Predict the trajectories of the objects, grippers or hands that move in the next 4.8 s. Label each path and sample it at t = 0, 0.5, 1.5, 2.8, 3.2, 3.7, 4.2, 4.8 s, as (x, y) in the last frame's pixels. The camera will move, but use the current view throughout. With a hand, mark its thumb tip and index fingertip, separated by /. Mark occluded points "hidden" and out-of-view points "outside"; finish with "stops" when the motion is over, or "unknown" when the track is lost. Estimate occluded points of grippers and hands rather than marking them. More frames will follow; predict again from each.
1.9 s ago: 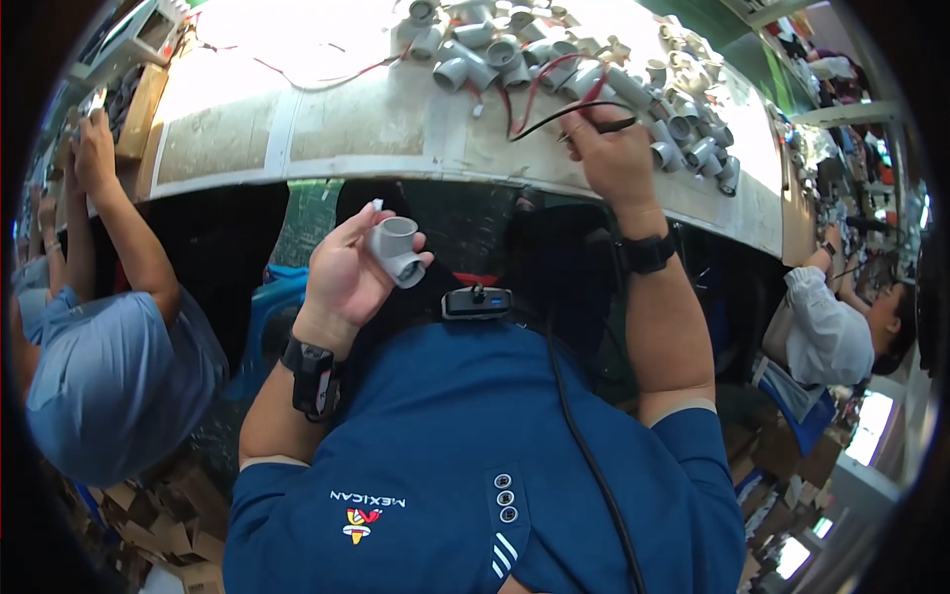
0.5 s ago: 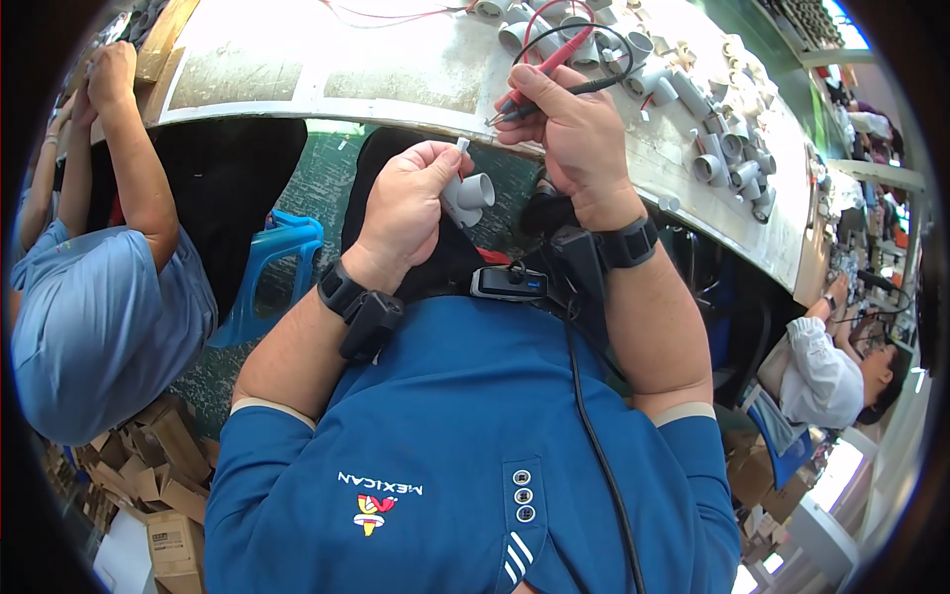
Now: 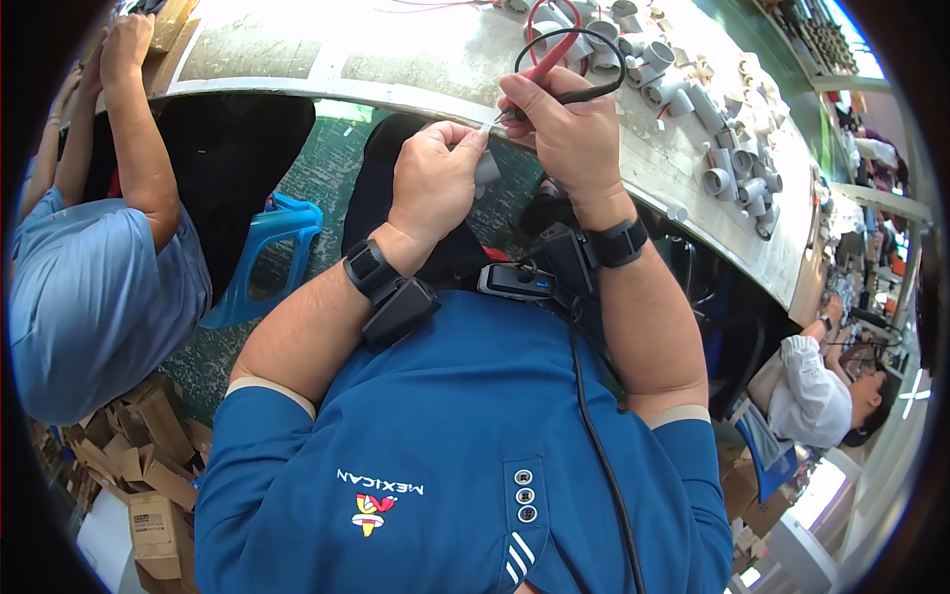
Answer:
red and black test probes: (543, 82) (532, 85) (529, 85) (545, 101) (532, 77) (530, 87) (662, 111) (673, 108)
grey T-shaped plastic housing with wire: (485, 169) (488, 172) (486, 170) hidden hidden hidden (277, 25) hidden
left hand: (483, 132)/(483, 145) (483, 134)/(481, 149) (484, 131)/(480, 148) (498, 139)/(491, 159) (491, 123)/(494, 140) (489, 129)/(493, 144) outside (548, 23)/(588, 7)
right hand: (510, 81)/(504, 87) (493, 99)/(496, 96) (486, 96)/(490, 95) (503, 103)/(508, 108) (494, 89)/(507, 93) (491, 94)/(507, 94) (636, 97)/(624, 104) (642, 91)/(632, 95)

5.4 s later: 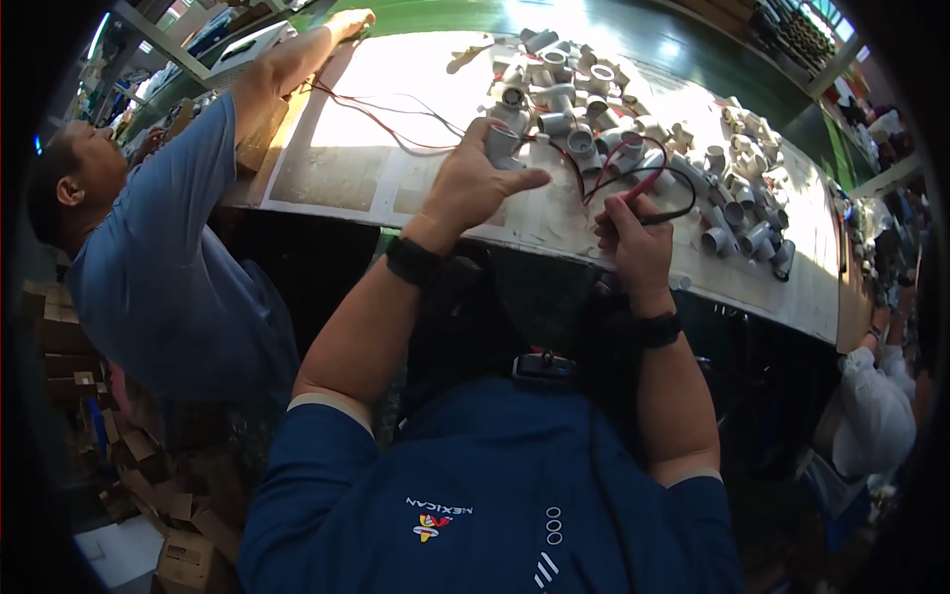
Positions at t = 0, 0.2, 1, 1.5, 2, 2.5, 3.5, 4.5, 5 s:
red and black test probes: (640, 203) (613, 197) (537, 196) (528, 201) (527, 203) (527, 209) (525, 209) (574, 199) (600, 187)
grey T-shaped plastic housing with wire: (502, 144) (477, 228) (502, 296) (508, 288) (503, 289) (504, 291) (509, 281) (476, 282) (323, 160)
left hand: (541, 182)/(509, 156) (484, 199)/(476, 207) (491, 265)/(509, 264) (500, 253)/(515, 256) (501, 252)/(513, 258) (503, 253)/(515, 261) (506, 246)/(517, 255) (469, 231)/(477, 243) (448, 89)/(428, 73)
right hand: (612, 203)/(608, 207) (586, 194)/(582, 200) (510, 199)/(510, 208) (500, 211)/(507, 218) (498, 215)/(505, 221) (497, 220)/(504, 221) (497, 217)/(505, 219) (537, 200)/(536, 206) (574, 187)/(570, 194)

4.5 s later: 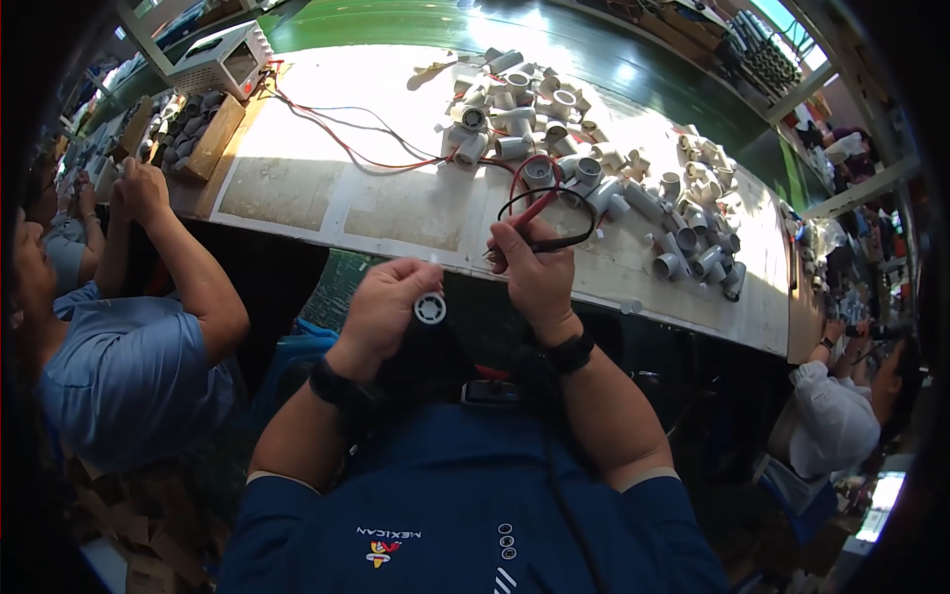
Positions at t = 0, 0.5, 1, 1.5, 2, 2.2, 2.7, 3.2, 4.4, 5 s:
red and black test probes: (531, 227) (558, 214) (548, 226) (542, 228) (476, 231) (476, 229) (472, 234) (471, 235) (476, 226) (598, 212)
grey T-shaped plastic housing with wire: (429, 309) (279, 174) (279, 174) (279, 174) (279, 174) (279, 174) hidden hidden hidden hidden
grey T-shaped plastic housing with wire: (471, 119) (471, 119) (446, 76) (426, 311) (435, 305) (438, 304) (439, 306) (442, 310) (434, 312) (289, 192)
left hand: (423, 257)/(431, 269) (411, 108)/(393, 90) (432, 69)/(437, 69) (435, 266)/(443, 273) (441, 268)/(454, 272) (442, 264)/(458, 270) (443, 263)/(455, 271) (442, 264)/(455, 273) (435, 263)/(446, 274) (402, 104)/(400, 89)
right hand: (494, 227)/(493, 233) (532, 214)/(527, 221) (522, 224)/(519, 230) (512, 224)/(508, 229) (448, 241)/(452, 240) (446, 242)/(451, 243) (442, 245)/(449, 243) (442, 246)/(450, 242) (451, 237)/(454, 242) (566, 208)/(559, 218)

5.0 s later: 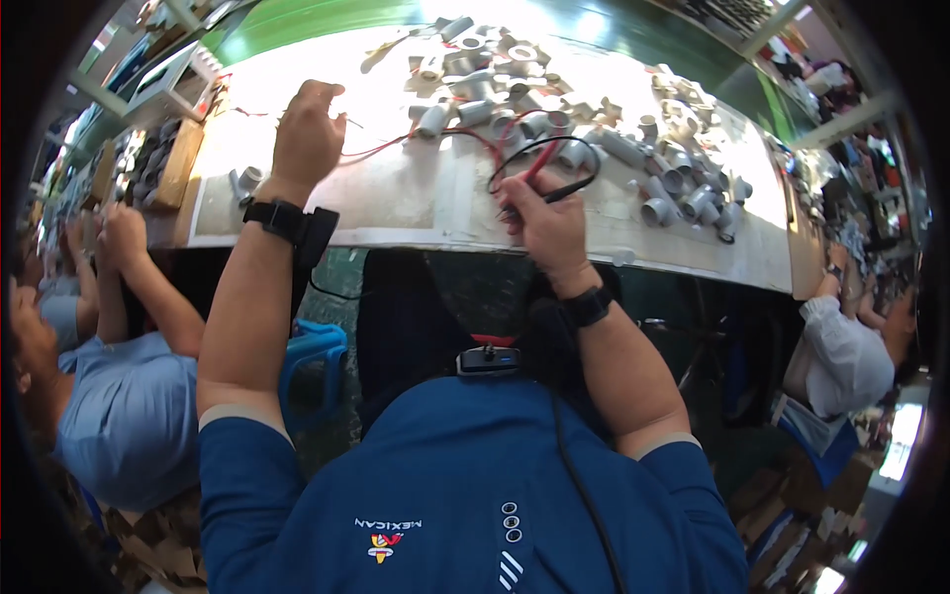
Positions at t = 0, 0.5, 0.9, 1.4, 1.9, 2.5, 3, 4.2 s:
red and black test probes: (542, 178) (510, 171) (474, 179) (429, 218) (415, 225) (418, 230) (411, 234) (410, 230)
grey T-shaped plastic housing with wire: (432, 120) (388, 194) (355, 261) (404, 315) (392, 312) (388, 312) (393, 314) (395, 306)
left hand: (319, 114)/(315, 100) (413, 115)/(424, 110) (348, 221)/(358, 214) (397, 274)/(412, 277) (394, 274)/(404, 279) (395, 275)/(402, 281) (393, 269)/(405, 277) (396, 263)/(408, 271)
right hand: (507, 182)/(501, 193) (493, 179)/(496, 193) (449, 195)/(452, 209) (402, 232)/(406, 234) (391, 242)/(398, 240) (392, 246)/(399, 241) (383, 254)/(389, 248) (387, 245)/(394, 248)

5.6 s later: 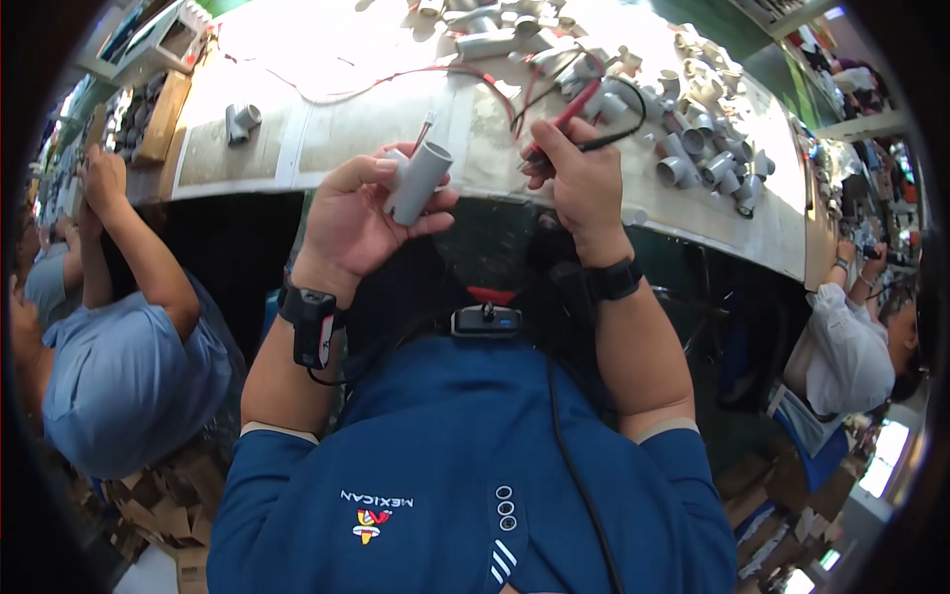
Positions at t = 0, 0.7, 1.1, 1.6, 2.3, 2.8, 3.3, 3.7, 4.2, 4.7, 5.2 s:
red and black test probes: (572, 126) (432, 128) (424, 134) (426, 138) (430, 137) (453, 123) (572, 103) (573, 101) (566, 111) (462, 130) (416, 132)
grey T-shaped plastic housing with wire: (417, 181) (415, 230) (419, 231) (427, 234) (428, 234) (423, 234) (270, 99) stops
grey T-shaped plastic housing with wire: hidden hidden hidden hidden hidden hidden hidden hidden (386, 30) (399, 241) (406, 232)
left hand: (393, 147)/(425, 147) (395, 196)/(415, 200) (408, 192)/(425, 195) (416, 192)/(428, 195) (417, 191)/(429, 193) (399, 187)/(411, 191) (356, 19)/(339, 24) (461, 15)/(454, 22) outside/(371, 1) (379, 191)/(401, 199) (405, 189)/(418, 195)
right hand: (539, 122)/(532, 134) (398, 145)/(409, 152) (390, 154)/(403, 154) (393, 158)/(405, 155) (395, 156)/(406, 155) (416, 135)/(421, 140) (545, 92)/(537, 102) (543, 95)/(536, 104) (541, 107)/(532, 120) (432, 127)/(429, 142) (384, 150)/(395, 156)

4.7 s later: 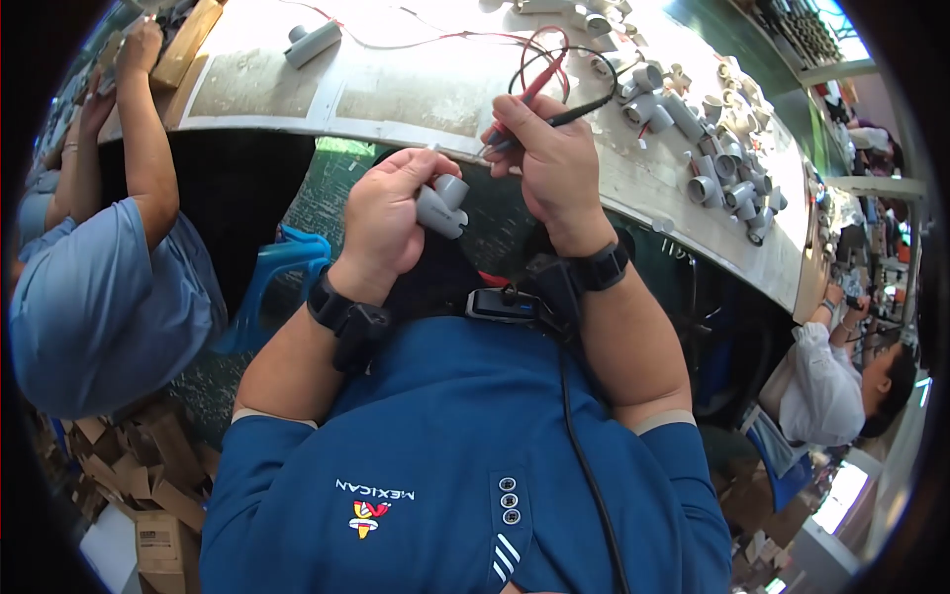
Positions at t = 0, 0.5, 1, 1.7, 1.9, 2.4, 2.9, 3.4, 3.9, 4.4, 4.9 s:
red and black test probes: (534, 105) (481, 98) (475, 101) (476, 104) (476, 104) (468, 85) (572, 86) (595, 94) (587, 94) (587, 91) (601, 119)
grey T-shaped plastic housing with wire: (441, 206) (444, 199) (444, 199) (444, 201) (445, 201) (435, 184) (411, 183) hidden hidden hidden hidden
grey T-shaped plastic housing with wire: hidden hidden hidden hidden hidden hidden outside outside outside outside (504, 93)
left hand: (428, 150)/(451, 163) (451, 154)/(462, 163) (450, 154)/(462, 165) (451, 154)/(462, 168) (452, 153)/(462, 168) (447, 140)/(455, 156) (396, 111)/(411, 128) outside outside outside (481, 49)/(512, 69)
right hand: (507, 95)/(495, 109) (444, 108)/(450, 118) (439, 116)/(448, 122) (439, 119)/(450, 123) (439, 118)/(449, 123) (435, 103)/(446, 107) (521, 80)/(514, 90) (564, 86)/(553, 94) (559, 85)/(550, 93) (560, 84)/(549, 90) (571, 104)/(559, 111)

